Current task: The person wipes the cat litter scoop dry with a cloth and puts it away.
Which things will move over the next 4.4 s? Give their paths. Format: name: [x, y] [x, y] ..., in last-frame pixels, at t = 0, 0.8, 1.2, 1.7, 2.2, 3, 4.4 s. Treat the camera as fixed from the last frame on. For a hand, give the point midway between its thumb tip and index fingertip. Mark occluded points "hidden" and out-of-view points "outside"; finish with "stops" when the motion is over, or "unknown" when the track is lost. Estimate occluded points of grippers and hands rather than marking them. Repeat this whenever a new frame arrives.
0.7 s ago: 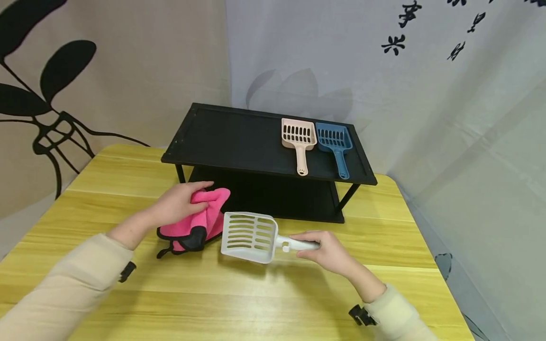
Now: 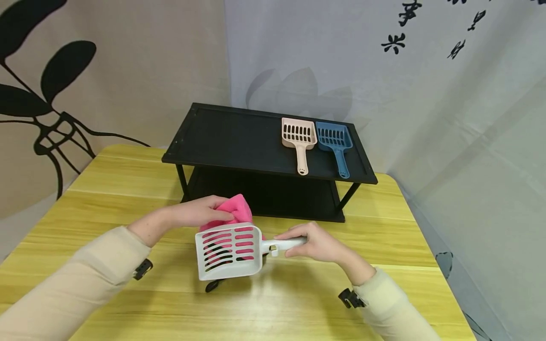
white cat litter scoop: [243, 250] [268, 236] [261, 208] [254, 163] [256, 152] [257, 150] [256, 137]
pink cloth with black trim: [227, 224] [202, 236] [189, 220] [176, 206] [167, 208] [171, 208] [166, 209]
left hand: [230, 219] [208, 218] [187, 201] [172, 189] [168, 190] [168, 186] [163, 189]
right hand: [274, 248] [295, 240] [291, 223] [276, 187] [266, 174] [266, 191] [255, 179]

